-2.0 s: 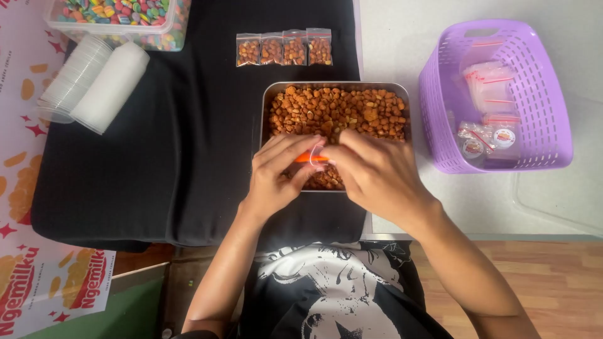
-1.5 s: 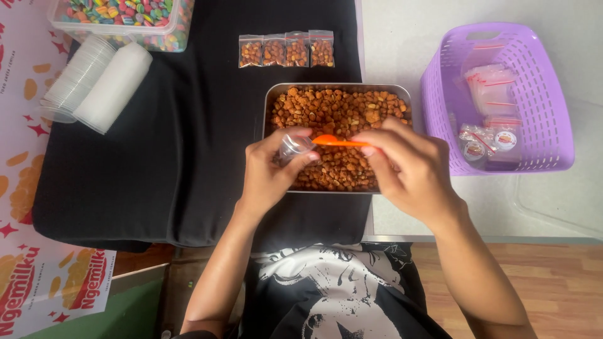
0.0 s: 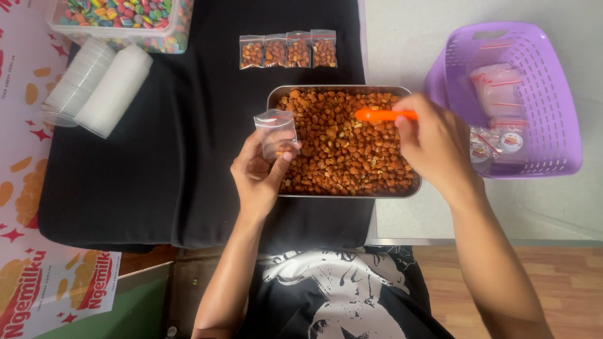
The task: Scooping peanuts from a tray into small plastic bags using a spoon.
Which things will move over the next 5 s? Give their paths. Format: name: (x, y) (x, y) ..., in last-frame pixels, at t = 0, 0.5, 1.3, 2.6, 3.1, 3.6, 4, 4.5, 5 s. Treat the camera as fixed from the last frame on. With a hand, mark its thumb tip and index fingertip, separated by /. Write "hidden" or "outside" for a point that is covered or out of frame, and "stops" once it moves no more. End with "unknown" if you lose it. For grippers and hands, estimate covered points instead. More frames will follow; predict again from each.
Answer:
orange plastic spoon: (386, 116) (371, 92) (350, 114) (341, 98) (323, 120) (313, 130) (307, 129) (311, 129) (299, 146)
small clear zip bag: (277, 134) (276, 135) (278, 135) (294, 142) (298, 141) (294, 146) (292, 149) (295, 149) (292, 160)
left hand: (294, 152)/(278, 123) (290, 151)/(271, 120) (290, 152)/(263, 114) (297, 158)/(277, 117) (298, 162)/(286, 125) (300, 163)/(292, 127) (303, 160)/(293, 127) (305, 160)/(293, 127) (313, 168)/(297, 146)
right hand: (402, 121)/(396, 112) (374, 97)/(382, 95) (348, 117)/(352, 116) (350, 98)/(340, 96) (328, 115)/(325, 114) (315, 127)/(316, 127) (320, 117)/(311, 127) (317, 120)/(314, 128) (305, 137)/(300, 146)

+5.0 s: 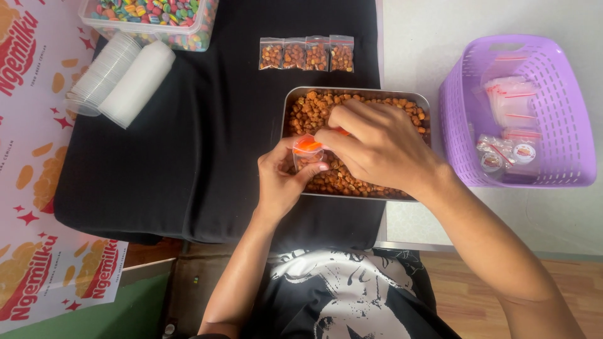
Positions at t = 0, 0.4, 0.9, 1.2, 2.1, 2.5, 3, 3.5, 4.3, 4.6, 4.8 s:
orange plastic spoon: (319, 141) (321, 139) (324, 138) (328, 136) (378, 111) (379, 119) (374, 91) (343, 88) (357, 139) (369, 146) (363, 143)
small clear zip bag: (309, 156) (311, 153) (312, 153) (310, 153) (295, 132) (292, 127) stops
left hand: (329, 165)/(315, 143) (329, 166)/(316, 125) (330, 168)/(315, 125) (323, 160)/(311, 122) (306, 147)/(289, 106) (303, 149)/(280, 109) (301, 146)/(273, 105) (302, 147)/(274, 105) stops
right hand: (325, 133)/(321, 141) (329, 129)/(324, 137) (329, 132)/(331, 138) (333, 130)/(332, 134) (386, 112)/(385, 102) (386, 122)/(387, 120) (382, 90)/(385, 92) (355, 86)/(349, 92) (374, 135)/(368, 144) (375, 143)/(380, 148) (365, 143)/(365, 141)

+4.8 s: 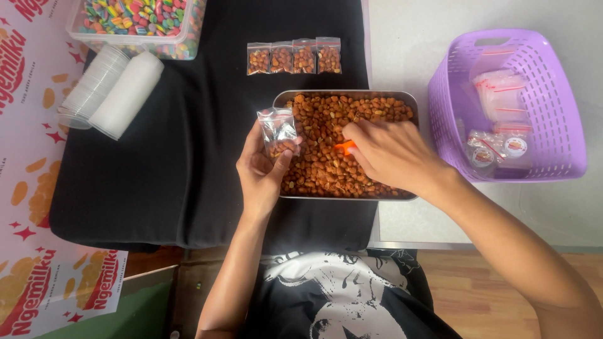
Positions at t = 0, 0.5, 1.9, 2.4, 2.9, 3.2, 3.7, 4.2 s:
orange plastic spoon: (351, 145) (352, 142) (351, 124) (344, 125) (338, 123) (327, 125) (365, 110) (360, 146)
small clear zip bag: (279, 132) (279, 132) (311, 156) (312, 156) (314, 148) (312, 148) (295, 141) (292, 144)
left hand: (291, 151)/(264, 111) (292, 150)/(265, 112) (316, 177)/(306, 127) (316, 176)/(308, 126) (320, 167)/(313, 118) (315, 166)/(306, 119) (308, 157)/(292, 120) (298, 151)/(288, 120)
right hand: (353, 145)/(353, 143) (358, 147)/(359, 141) (358, 123)/(359, 118) (347, 126)/(345, 117) (336, 122)/(333, 119) (336, 118)/(331, 124) (372, 110)/(369, 105) (365, 146)/(366, 142)

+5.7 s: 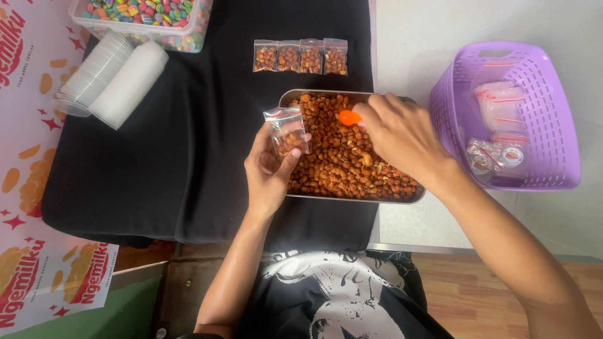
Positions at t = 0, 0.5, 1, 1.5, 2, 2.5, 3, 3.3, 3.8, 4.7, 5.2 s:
orange plastic spoon: (356, 117) (350, 109) (341, 109) (342, 123) (339, 128) (338, 121) (353, 109) (357, 107) (363, 106) (348, 116) (347, 118)
small clear zip bag: (287, 131) (289, 134) (289, 134) (290, 134) (290, 135) (291, 134) (293, 135) (292, 135) (293, 135) (308, 145) (309, 146)
left hand: (300, 149)/(279, 112) (301, 148)/(285, 116) (301, 148)/(285, 115) (302, 148)/(286, 114) (302, 148)/(286, 114) (301, 148)/(286, 114) (304, 149)/(287, 114) (305, 150)/(286, 114) (305, 150)/(288, 113) (313, 162)/(303, 124) (313, 161)/(304, 121)
right hand: (369, 118)/(361, 114) (358, 108)/(348, 102) (350, 112)/(344, 107) (342, 125)/(345, 124) (338, 128)/(339, 127) (347, 119)/(339, 116) (362, 106)/(351, 99) (364, 105)/(352, 97) (373, 107)/(360, 99) (357, 113)/(342, 106) (354, 114)/(337, 108)

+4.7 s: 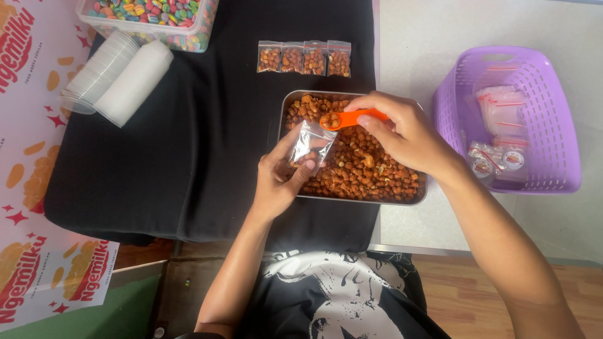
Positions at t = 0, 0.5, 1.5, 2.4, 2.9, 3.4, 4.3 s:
orange plastic spoon: (351, 118) (350, 119) (346, 126) (343, 134) (338, 132) (341, 136) (354, 134)
small clear zip bag: (311, 146) (312, 146) (313, 151) (314, 152) (314, 150) (316, 152) (321, 153)
left hand: (315, 163)/(306, 125) (315, 162)/(307, 122) (316, 166)/(309, 123) (317, 166)/(311, 126) (318, 165)/(311, 123) (320, 166)/(316, 126) (320, 162)/(320, 126)
right hand: (360, 114)/(345, 108) (357, 115)/(340, 109) (348, 124)/(336, 116) (344, 132)/(332, 128) (344, 131)/(332, 130) (352, 129)/(334, 133) (365, 127)/(350, 133)

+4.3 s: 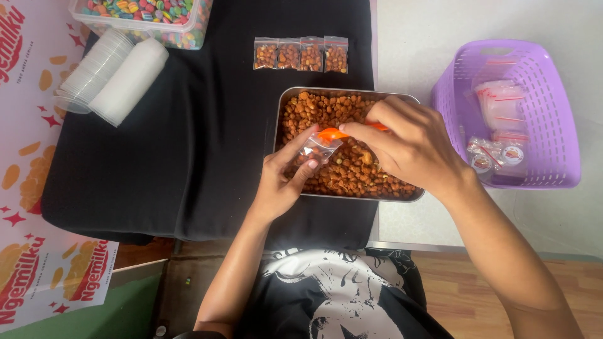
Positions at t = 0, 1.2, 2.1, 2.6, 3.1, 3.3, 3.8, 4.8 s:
orange plastic spoon: (351, 131) (357, 131) (420, 187) (418, 189) (373, 185) (368, 177) (360, 169) (359, 151)
small clear zip bag: (318, 151) (315, 152) (303, 146) (302, 146) (303, 148) (304, 148) (304, 151) (317, 166)
left hand: (317, 160)/(316, 124) (317, 162)/(311, 126) (301, 154)/(299, 121) (291, 150)/(305, 130) (287, 147)/(307, 127) (287, 148)/(307, 128) (292, 150)/(310, 130) (312, 159)/(319, 136)
right hand: (361, 124)/(346, 130) (368, 126)/(353, 122) (430, 196)/(422, 179) (427, 198)/(418, 179) (379, 194)/(371, 182) (367, 183)/(363, 173) (363, 177)/(362, 165) (368, 157)/(355, 143)

